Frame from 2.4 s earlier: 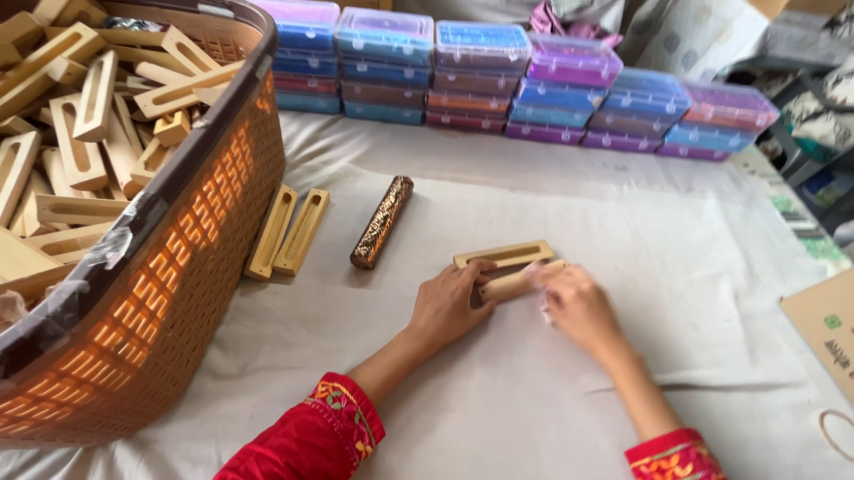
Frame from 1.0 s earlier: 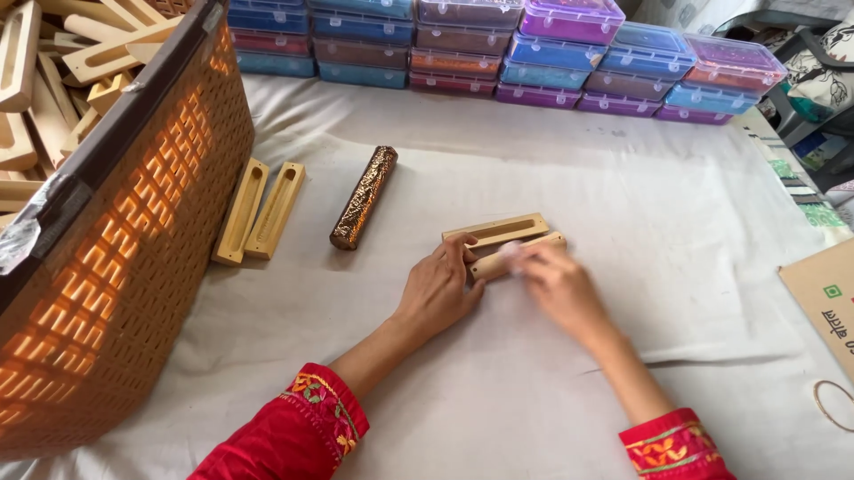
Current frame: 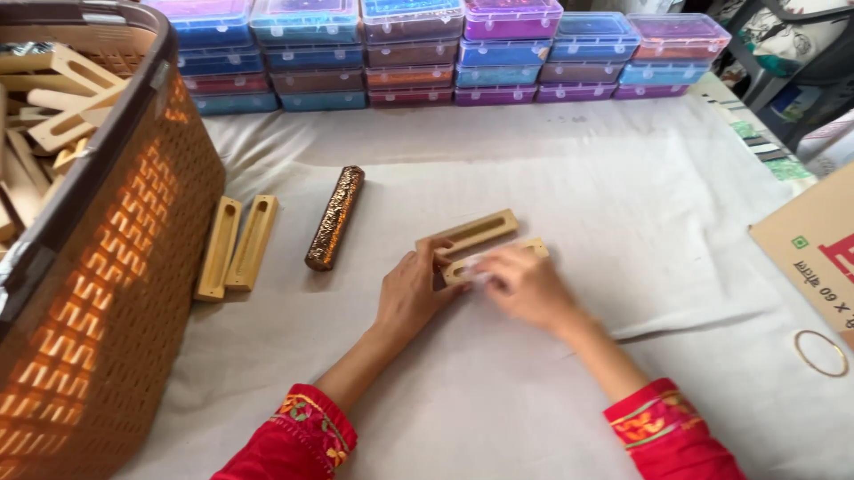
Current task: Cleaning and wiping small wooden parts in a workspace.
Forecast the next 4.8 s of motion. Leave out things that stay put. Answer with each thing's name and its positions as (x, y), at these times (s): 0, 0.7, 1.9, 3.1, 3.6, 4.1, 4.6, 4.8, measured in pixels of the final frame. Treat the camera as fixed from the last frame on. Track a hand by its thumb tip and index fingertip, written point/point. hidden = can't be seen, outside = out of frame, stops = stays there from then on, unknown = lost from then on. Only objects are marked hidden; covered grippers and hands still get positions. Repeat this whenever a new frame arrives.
small pale pink cloth: (480, 275) (511, 271) (467, 269) (530, 239) (484, 260) (500, 241) (466, 258) (499, 266)
left hand: (465, 286)/(448, 251) (469, 296)/(454, 244) (469, 283)/(443, 229) (471, 289)/(449, 235) (465, 291)/(446, 240) (451, 266)/(449, 254) (459, 280)/(452, 251) (459, 284)/(453, 248)
right hand: (489, 282)/(479, 268) (506, 270)/(498, 257) (487, 286)/(466, 265) (533, 238)/(520, 220) (501, 274)/(482, 263) (518, 250)/(502, 232) (485, 277)/(470, 265) (509, 266)/(478, 246)

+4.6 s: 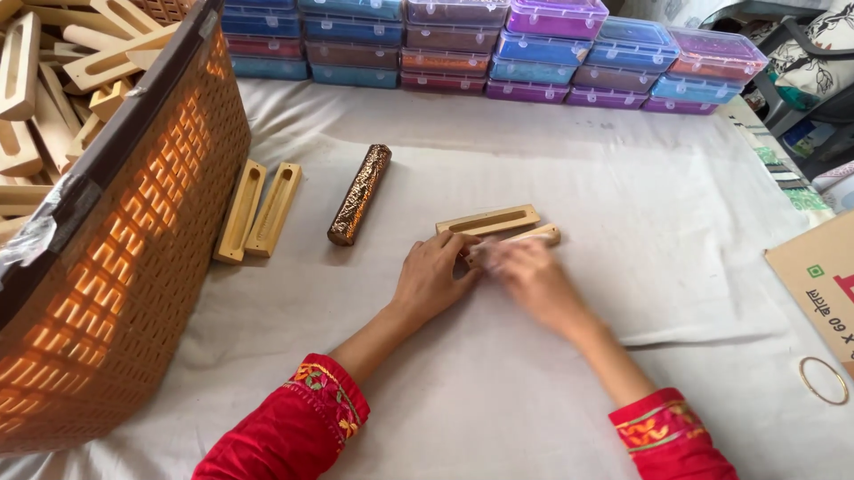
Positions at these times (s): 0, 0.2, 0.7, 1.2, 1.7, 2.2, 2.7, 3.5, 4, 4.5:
small pale pink cloth: (486, 252) (519, 263) (527, 261) (530, 255) (507, 263) (520, 269) (542, 269) (494, 270) stops
right hand: (502, 273)/(489, 259) (529, 265)/(500, 241) (536, 257)/(506, 237) (538, 252)/(512, 236) (510, 264)/(498, 242) (525, 261)/(514, 253) (532, 254)/(529, 248) (496, 276)/(491, 263) (490, 272)/(484, 251) (491, 270)/(488, 256)

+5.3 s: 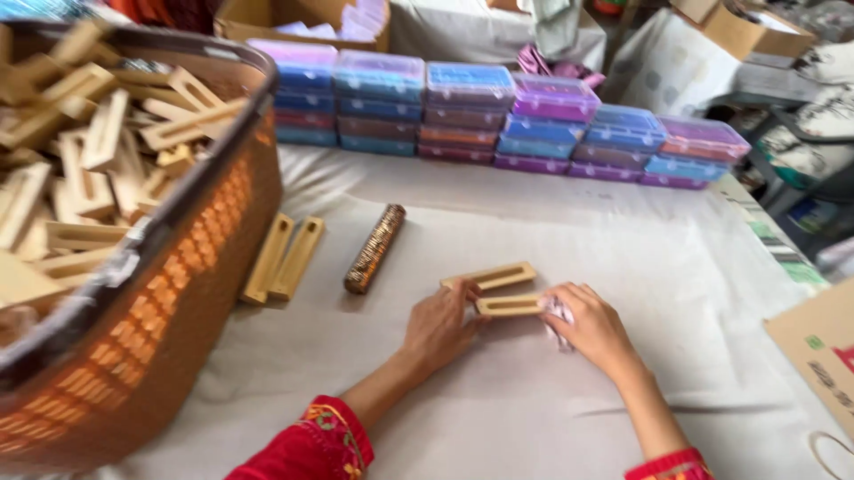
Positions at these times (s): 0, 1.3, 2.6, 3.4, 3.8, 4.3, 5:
slotted light wooden piece: (516, 305) (594, 279) stops
slotted light wooden piece: (490, 277) (524, 306) (517, 309) (517, 312) (527, 309) (531, 308) (519, 304)
small pale pink cloth: (556, 320) (505, 315) (545, 309) (516, 325) (504, 321) (509, 314) (552, 310)
left hand: (484, 319)/(472, 290) (492, 332)/(480, 294) (489, 334)/(482, 297) (490, 336)/(483, 299) (493, 335)/(482, 299) (492, 326)/(485, 294) (488, 327)/(478, 305)
right hand: (545, 317)/(545, 302) (509, 329)/(499, 315) (526, 325)/(536, 301) (511, 321)/(513, 308) (495, 332)/(495, 313) (503, 322)/(505, 304) (549, 312)/(552, 299)

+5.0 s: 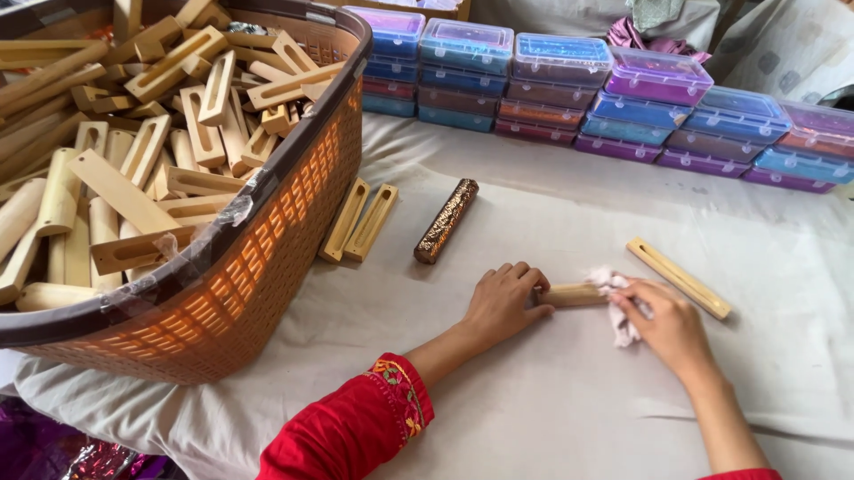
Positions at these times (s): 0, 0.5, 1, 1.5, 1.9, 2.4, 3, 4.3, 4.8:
small pale pink cloth: (619, 304) (618, 289) (617, 295) (604, 285) (552, 291) (556, 289) (605, 283) (566, 303) (559, 303)
left hand: (550, 313)/(542, 289) (541, 307)/(544, 271) (537, 307)/(541, 273) (537, 308)/(543, 274) (543, 307)/(541, 274) (547, 308)/(534, 287) (541, 300)/(539, 280) (552, 318)/(555, 278) (550, 315)/(554, 278)
right hand: (616, 305)/(620, 293) (631, 306)/(610, 280) (626, 301)/(615, 280) (621, 302)/(606, 280) (584, 307)/(559, 289) (590, 306)/(563, 289) (614, 299)/(604, 275) (580, 313)/(574, 300) (571, 316)/(562, 303)

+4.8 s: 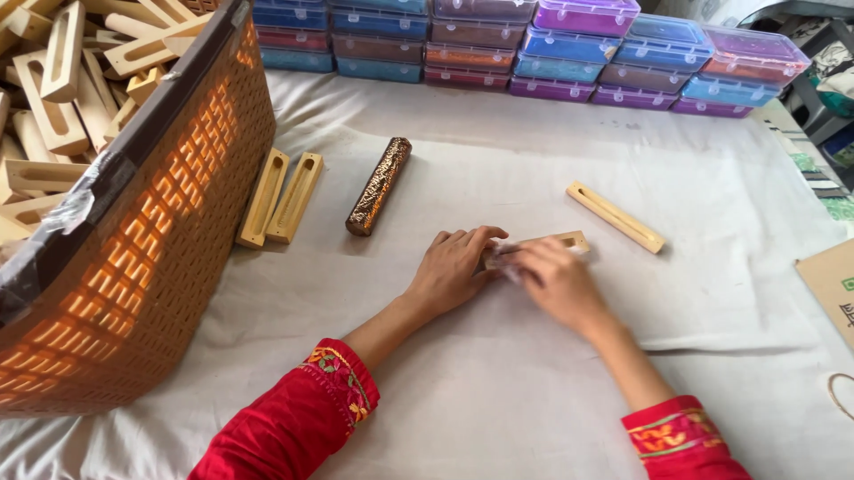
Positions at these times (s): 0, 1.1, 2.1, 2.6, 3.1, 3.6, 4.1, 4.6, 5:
small pale pink cloth: (507, 260) (520, 259) (537, 255) (542, 236) (509, 249) (523, 250) (549, 263) (565, 264) (538, 258)
left hand: (499, 274)/(499, 236) (499, 277)/(499, 236) (499, 275)/(500, 235) (498, 268)/(485, 205) (493, 257)/(483, 250) (494, 273)/(491, 239) (501, 268)/(489, 247) (504, 279)/(499, 247) (494, 258)/(492, 247)
right hand: (520, 272)/(510, 260) (532, 265)/(524, 255) (541, 262)/(533, 254) (560, 253)/(539, 236) (523, 265)/(505, 245) (520, 271)/(507, 244) (535, 265)/(527, 239) (560, 251)/(554, 237) (526, 274)/(530, 251)

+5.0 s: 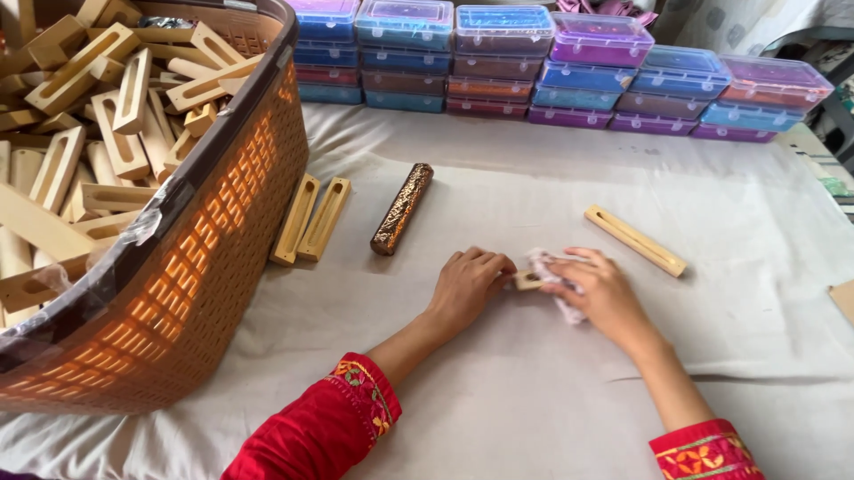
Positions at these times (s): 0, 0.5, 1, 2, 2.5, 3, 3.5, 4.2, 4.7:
slotted light wooden piece: (636, 241) (636, 241) (636, 241) (622, 247) (623, 244) (544, 272) (549, 273) (557, 275) (554, 264)
slotted light wooden piece: (558, 277) (565, 286) (539, 271) (542, 274) (545, 273) (541, 280) (548, 282) hidden hidden
small pale pink cloth: (554, 280) (529, 281) (589, 258) (785, 295) (785, 295) (785, 295) (785, 295) (785, 295) hidden
left hand: (511, 279)/(509, 268) (516, 290)/(512, 250) (502, 286)/(489, 262) (491, 281)/(489, 254) (498, 284)/(493, 252) (507, 290)/(503, 257) (503, 283)/(499, 259) (518, 283)/(490, 224) (511, 275)/(507, 228)
right hand: (542, 296)/(546, 273) (542, 299)/(523, 276) (605, 275)/(578, 257) (642, 254)/(636, 242) (630, 260)/(638, 242) (563, 281)/(555, 261) (573, 291)/(571, 261) (580, 301)/(580, 257) (576, 286)/(578, 244)

